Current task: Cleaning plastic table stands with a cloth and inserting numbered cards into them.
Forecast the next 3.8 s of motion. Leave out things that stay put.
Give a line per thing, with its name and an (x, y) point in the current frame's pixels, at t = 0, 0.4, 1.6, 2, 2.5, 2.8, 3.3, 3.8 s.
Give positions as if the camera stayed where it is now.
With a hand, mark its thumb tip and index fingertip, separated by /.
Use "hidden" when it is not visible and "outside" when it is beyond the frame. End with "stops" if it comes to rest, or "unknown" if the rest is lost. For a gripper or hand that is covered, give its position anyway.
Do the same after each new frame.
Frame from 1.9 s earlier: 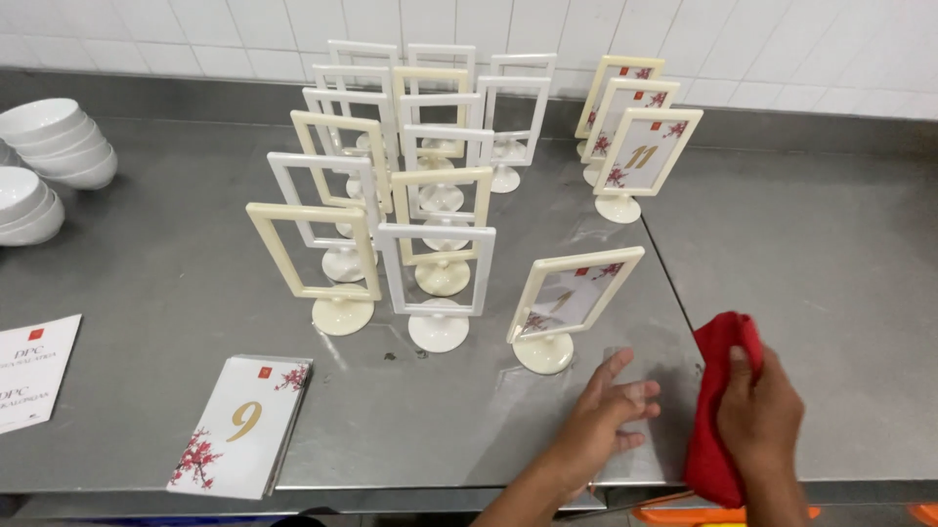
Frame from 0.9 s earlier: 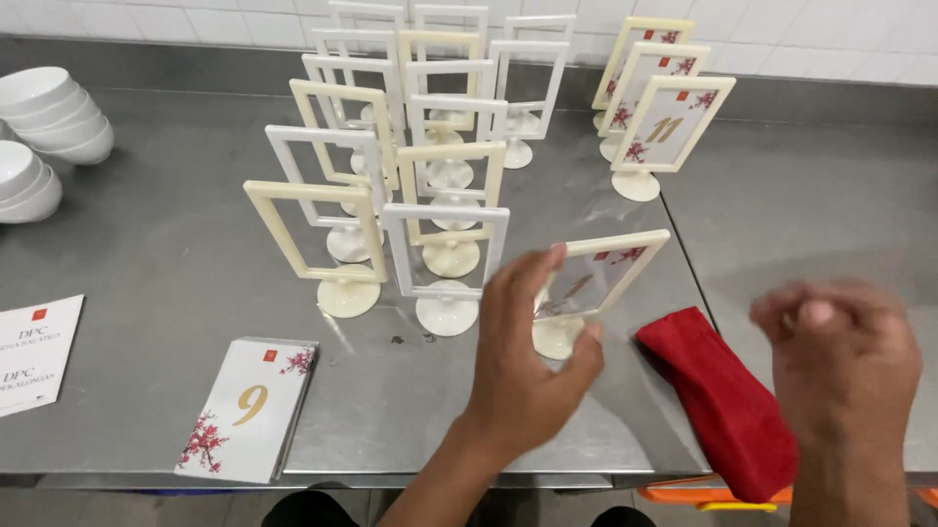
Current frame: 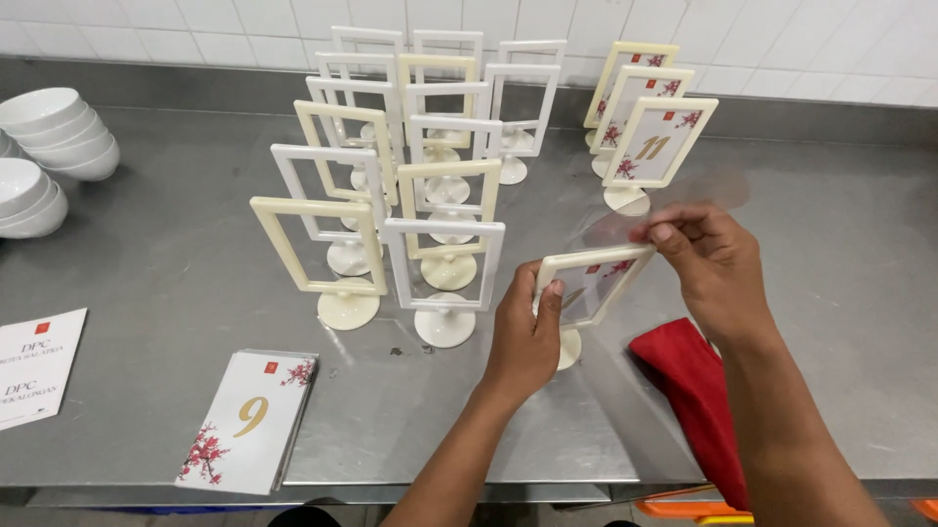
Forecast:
cream stand with number 1 card: (589, 293) (588, 293) (585, 292) (586, 292) (584, 296) (602, 261) (671, 183) (673, 179)
clear plastic sheet: (667, 208) (656, 231) (593, 269) hidden hidden hidden hidden hidden
left hand: (554, 283)/(563, 276) (559, 281)/(567, 271) (548, 317)/(547, 321) (546, 325)/(541, 322) (530, 348)/(497, 300) (459, 423)/(468, 404) (453, 420)/(465, 414) (454, 419)/(466, 415)
right hand: (657, 229)/(653, 222) (634, 242)/(630, 231) (630, 260)/(619, 239) (598, 303)/(609, 259) (540, 390)/(541, 344) (553, 339)/(559, 303) (606, 252)/(624, 228) (604, 249)/(626, 224)

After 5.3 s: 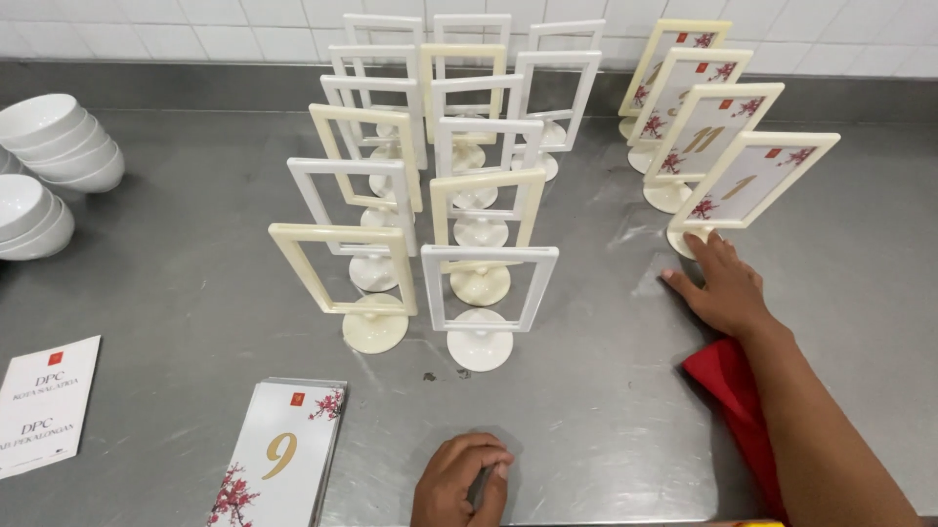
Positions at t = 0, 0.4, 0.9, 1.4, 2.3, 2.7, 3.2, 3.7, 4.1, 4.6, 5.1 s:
red cloth: (736, 407) (736, 407) (736, 407) (736, 407) (736, 407) (736, 407) (754, 397) (789, 443) (828, 493) outside (717, 491)
empty white plastic stand: (553, 108) (553, 108) (553, 108) (564, 107) (646, 337) stops
clear plastic sheet: hidden hidden hidden hidden hidden hidden (272, 457) outside outside (692, 483) outside
right hand: (669, 269)/(685, 234) (665, 277)/(680, 238) (567, 231)/(565, 203) (527, 202)/(531, 167) (605, 439)/(592, 382) (740, 427)/(772, 369) (746, 419)/(759, 417) unknown

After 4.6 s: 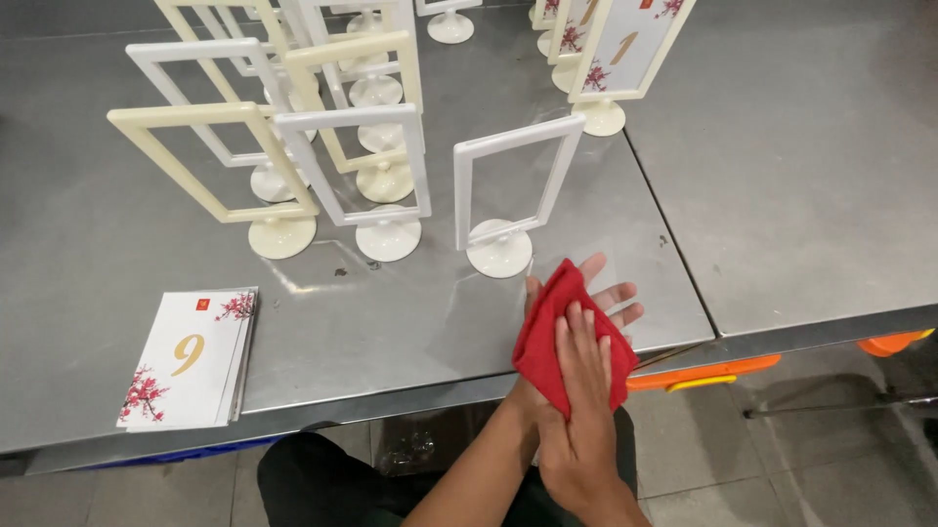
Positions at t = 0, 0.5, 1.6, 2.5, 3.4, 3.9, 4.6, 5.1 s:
red cloth: (572, 344) (600, 326) (572, 355) (600, 324) (557, 333) (586, 330) (650, 324) (665, 341)
clear plastic sheet: (586, 329) (561, 363) (566, 356) (547, 342) (577, 324) (564, 332) (640, 316) (602, 331)
left hand: (533, 280)/(601, 259) (529, 294)/(598, 271) (529, 299)/(594, 282) (514, 287)/(590, 280) (514, 324)/(574, 279) (525, 281)/(592, 278) (611, 315)/(594, 290) (585, 305)/(595, 256)
right hand: (550, 383)/(562, 315) (587, 288)/(606, 243) (535, 327)/(528, 273) (557, 310)/(560, 263) (513, 356)/(506, 300) (548, 334)/(548, 287) (702, 269)/(662, 282) (704, 313)/(676, 295)

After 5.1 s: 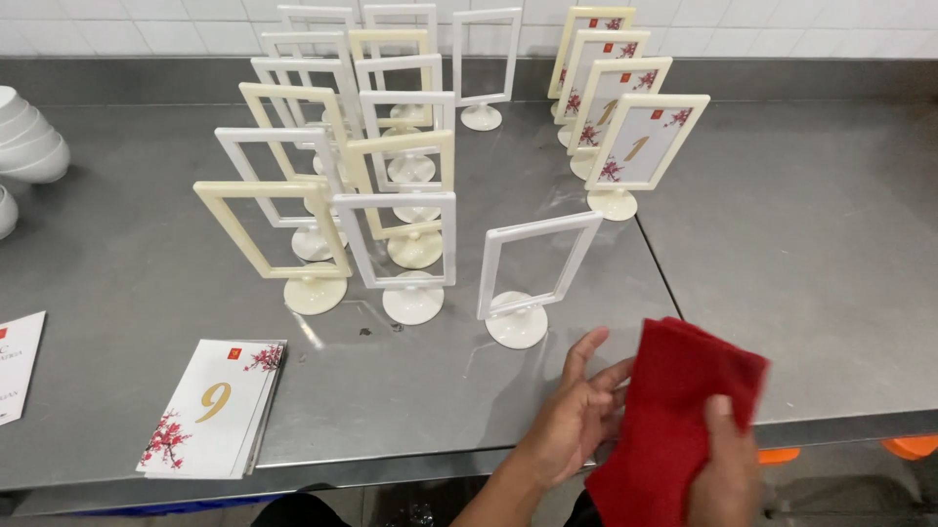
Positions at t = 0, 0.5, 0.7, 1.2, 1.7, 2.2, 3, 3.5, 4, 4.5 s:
red cloth: (677, 425) (613, 407) (626, 392) (622, 402) (609, 403) (614, 407) (608, 422) (616, 396) (619, 426) (604, 402)
clear plastic sheet: (616, 410) (604, 385) (591, 390) (600, 397) (616, 388) (596, 391) (622, 379) (610, 346) (591, 387) (605, 388)
left hand: (600, 383)/(610, 335) (571, 343)/(620, 327) (563, 338)/(612, 326) (576, 339)/(631, 327) (577, 338)/(630, 329) (563, 331)/(617, 327) (576, 328)/(641, 328) (562, 313)/(621, 311) (569, 323)/(629, 332) (568, 326)/(633, 326)
right hand: (715, 400)/(688, 379) (587, 364)/(581, 321) (627, 341)/(630, 307) (595, 354)/(589, 312) (572, 405)/(569, 353) (585, 403)/(589, 354) (575, 393)/(567, 344) (581, 405)/(583, 358) (635, 371)/(636, 330) (579, 389)/(577, 339)

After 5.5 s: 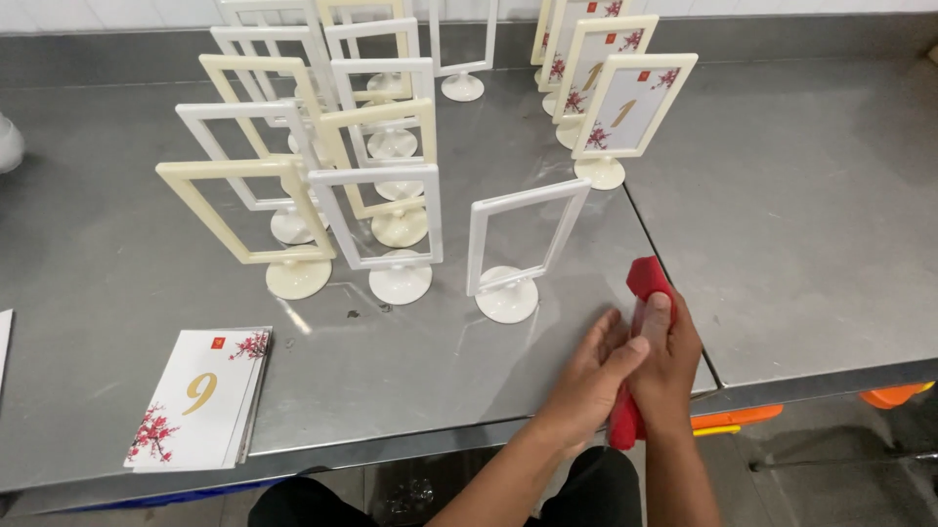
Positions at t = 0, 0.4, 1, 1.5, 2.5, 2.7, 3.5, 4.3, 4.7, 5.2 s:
red cloth: (639, 348) (735, 369) (614, 365) (668, 324) (631, 318) (631, 318) (631, 318) (631, 318) (658, 324) (638, 336)
empty white plastic stand: (526, 242) (526, 242) (526, 242) (526, 242) (530, 239) (528, 241) (527, 241) (511, 256) (509, 258) (506, 263)
clear plastic sheet: (623, 359) (606, 346) (601, 360) (558, 335) (615, 99) (600, 107) (528, 229) hidden hidden hidden
left hand: (636, 340)/(615, 312) (598, 318)/(610, 290) (602, 348)/(606, 315) (542, 342)/(567, 315) (489, 228)/(482, 190) (485, 227)/(489, 196) (484, 224)/(490, 197) (492, 273)/(490, 250) (482, 297)/(493, 285) (480, 307)/(491, 294)
right hand: (663, 296)/(645, 289) (798, 339)/(748, 343) (622, 303)/(624, 272) (621, 311)/(625, 281) (609, 131)/(604, 134) (600, 137)/(596, 140) (637, 119)/(632, 123) (575, 243)/(583, 213) (631, 336)/(628, 301) (594, 289)/(604, 259)

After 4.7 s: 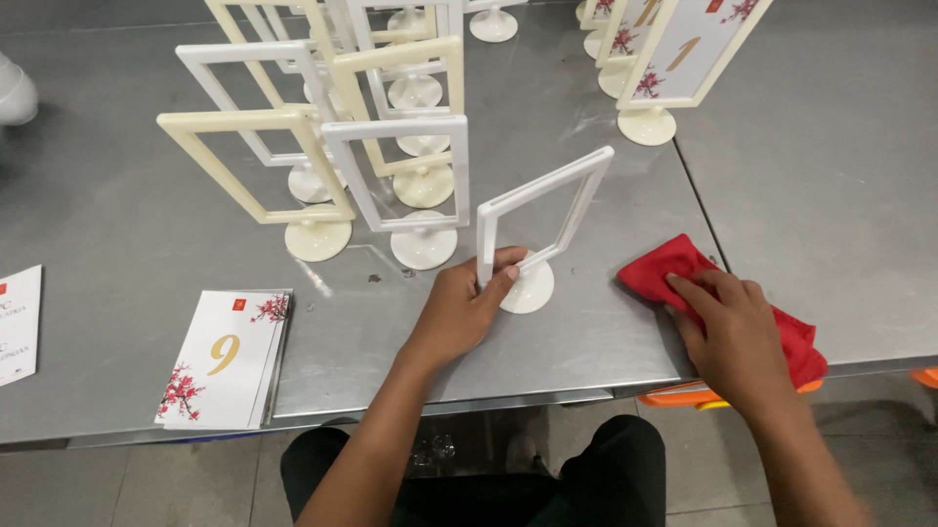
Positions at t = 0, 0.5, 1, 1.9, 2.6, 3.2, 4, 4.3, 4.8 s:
red cloth: (715, 310) (694, 326) (694, 326) (694, 326) (655, 322) (608, 357) (572, 358) (561, 358) (545, 366)
empty white plastic stand: (541, 224) (538, 229) (538, 238) (549, 243) (546, 238) (543, 246) (551, 242) stops
left hand: (511, 269)/(524, 255) (509, 279)/(521, 265) (508, 280)/(515, 262) (505, 282)/(512, 268) (505, 285)/(517, 262) (518, 293)/(524, 280) (515, 290)/(524, 285) (518, 291)/(524, 295) (518, 295)/(523, 294)
right hand: (672, 313)/(672, 275) (636, 262)/(650, 228) (550, 223)/(570, 168) (552, 200)/(565, 138) (622, 308)/(642, 237) (618, 338)/(614, 292) (600, 348)/(579, 305) (555, 342)/(537, 320) (518, 360)/(508, 341)

